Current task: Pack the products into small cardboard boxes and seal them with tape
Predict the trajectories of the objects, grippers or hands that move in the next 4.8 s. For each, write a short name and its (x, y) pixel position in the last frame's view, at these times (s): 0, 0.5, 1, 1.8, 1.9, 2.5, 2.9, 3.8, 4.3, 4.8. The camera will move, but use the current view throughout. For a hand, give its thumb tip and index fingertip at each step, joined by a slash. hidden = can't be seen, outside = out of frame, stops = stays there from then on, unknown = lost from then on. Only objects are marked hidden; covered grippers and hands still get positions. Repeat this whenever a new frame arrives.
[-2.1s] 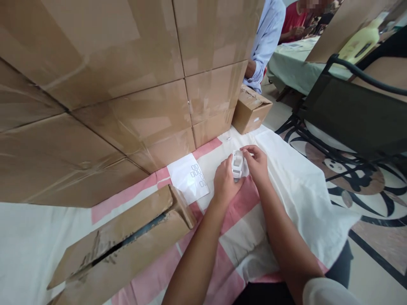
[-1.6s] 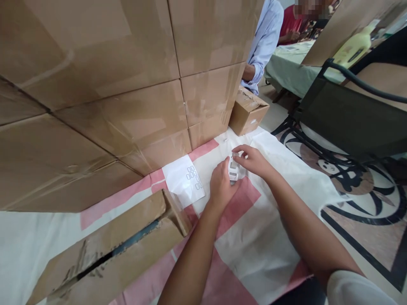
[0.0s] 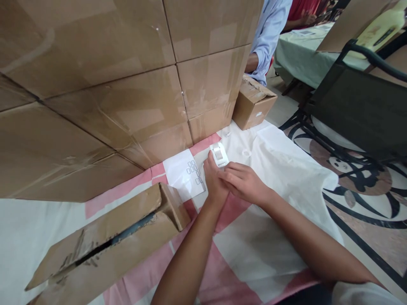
white tape dispenser: (219, 156) (221, 159) (222, 161) (222, 161) (223, 161) (224, 161) (224, 160) (223, 160) (223, 161) (225, 163)
right hand: (225, 178)/(218, 179) (227, 186)/(221, 189) (229, 185)/(225, 190) (241, 179)/(237, 178) (239, 175)/(235, 171) (239, 170)/(237, 177) (233, 171)/(243, 170) (232, 173)/(246, 172) (232, 174)/(244, 171) (229, 173)/(240, 171)

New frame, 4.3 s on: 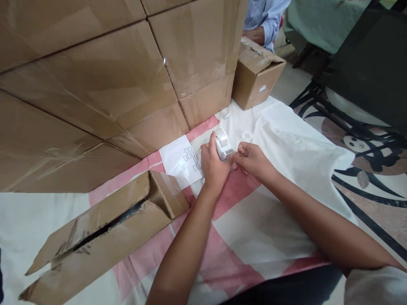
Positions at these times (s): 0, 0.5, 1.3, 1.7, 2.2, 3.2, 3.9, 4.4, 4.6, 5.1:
small cardboard box: (113, 230) (113, 230) (113, 230) (113, 230) (113, 230) (128, 227) (129, 222) (129, 221) (127, 229) (131, 225)
strip of clear tape: (233, 158) (232, 159) (234, 161) (232, 161) (191, 187) (49, 279) (57, 257) (63, 248) (56, 268) (48, 286)
left hand: (232, 154)/(213, 133) (230, 160)/(218, 134) (232, 156)/(234, 152) (229, 160)/(233, 163) outside (48, 289)/(26, 279) (63, 264)/(56, 243) (61, 250)/(58, 229) (72, 283)/(63, 239) (45, 290)/(20, 267)
right hand: (231, 159)/(244, 155) (228, 158)/(240, 154) (232, 160)/(245, 154) (234, 160)/(246, 150) (187, 221)/(164, 197) (150, 241)/(130, 226) (152, 240)/(133, 226) (154, 238)/(136, 231) (153, 243)/(133, 238) (180, 184)/(185, 158)

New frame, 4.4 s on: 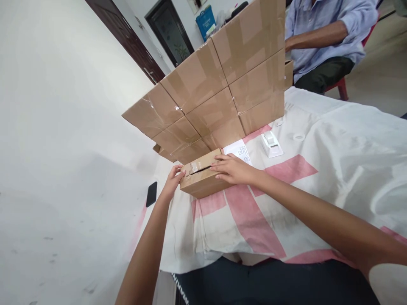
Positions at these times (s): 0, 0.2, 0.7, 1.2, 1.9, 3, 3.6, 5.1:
small cardboard box: (205, 175) (204, 177) (204, 182) (197, 185) (197, 185) (197, 185) (197, 185) (202, 182)
white label sheet: (238, 152) (238, 152) (234, 154) (233, 152) (252, 171) (246, 162) (238, 155) (241, 158)
strip of clear tape: (184, 174) (184, 177) (179, 184) (179, 184) (179, 184) (179, 184) (179, 184) hidden
small white label sticker: hidden hidden hidden hidden hidden hidden (250, 169) (220, 190)
left hand: (186, 171)/(183, 168) (188, 181)/(185, 170) (180, 182)/(174, 176) (247, 181)/(252, 181) (256, 172)/(248, 165) (244, 171)/(248, 170) (246, 171)/(249, 171) (194, 182)/(200, 183)
right hand: (217, 176)/(210, 172) (216, 178)/(209, 174) (233, 165)/(238, 149) (246, 150)/(243, 137) (254, 165)/(256, 160) (265, 160)/(259, 155) (254, 162)/(254, 168) (226, 189)/(229, 190)

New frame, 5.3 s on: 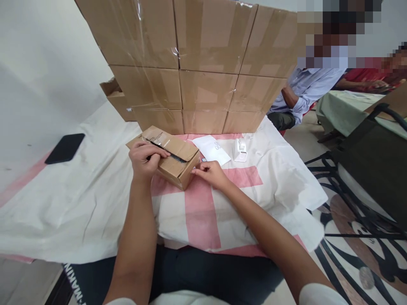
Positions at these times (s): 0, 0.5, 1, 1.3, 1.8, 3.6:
small cardboard box: (170, 157) (172, 157) (171, 155) (216, 157) (285, 136) (274, 122)
small white label sticker: (193, 171) (193, 171) hidden hidden hidden (275, 127)
left hand: (157, 153)/(164, 158) (159, 153)/(166, 158) (146, 149)/(150, 148) (139, 148)/(136, 145) (206, 172)/(210, 169) (139, 138)/(122, 123)
right hand: (191, 170)/(204, 174) (194, 169)/(196, 158) (175, 185)/(205, 149) (229, 183)/(274, 158) (281, 146)/(317, 142) (191, 121)/(189, 122)

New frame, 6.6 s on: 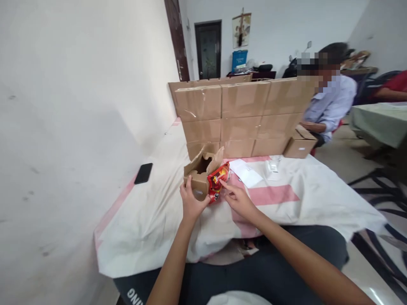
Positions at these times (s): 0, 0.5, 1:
small cardboard box: (202, 172) (225, 183) (237, 176)
red snack bag: (218, 181) (241, 204) (251, 219)
left hand: (207, 195)/(189, 176) (208, 197)/(205, 179) (219, 191)/(224, 189)
right hand: (226, 195)/(218, 181) (244, 198)/(237, 181) (246, 210)/(250, 213)

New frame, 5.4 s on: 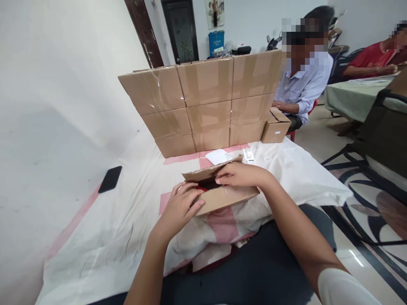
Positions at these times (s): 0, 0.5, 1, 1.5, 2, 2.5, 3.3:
small cardboard box: (221, 188) (217, 187) (213, 188) (215, 187) (204, 195) (202, 193) (205, 194)
left hand: (203, 200)/(205, 195) (203, 203)/(206, 197) (203, 212)/(203, 186) (202, 210)/(206, 192) (183, 219)/(192, 201) (175, 200)/(174, 181) (192, 208)/(192, 191)
right hand: (218, 183)/(218, 188) (204, 185)/(212, 189) (236, 188)/(230, 190) (238, 163)/(233, 179) (222, 221)/(224, 204) (223, 187)/(215, 165) (259, 146)/(252, 152)

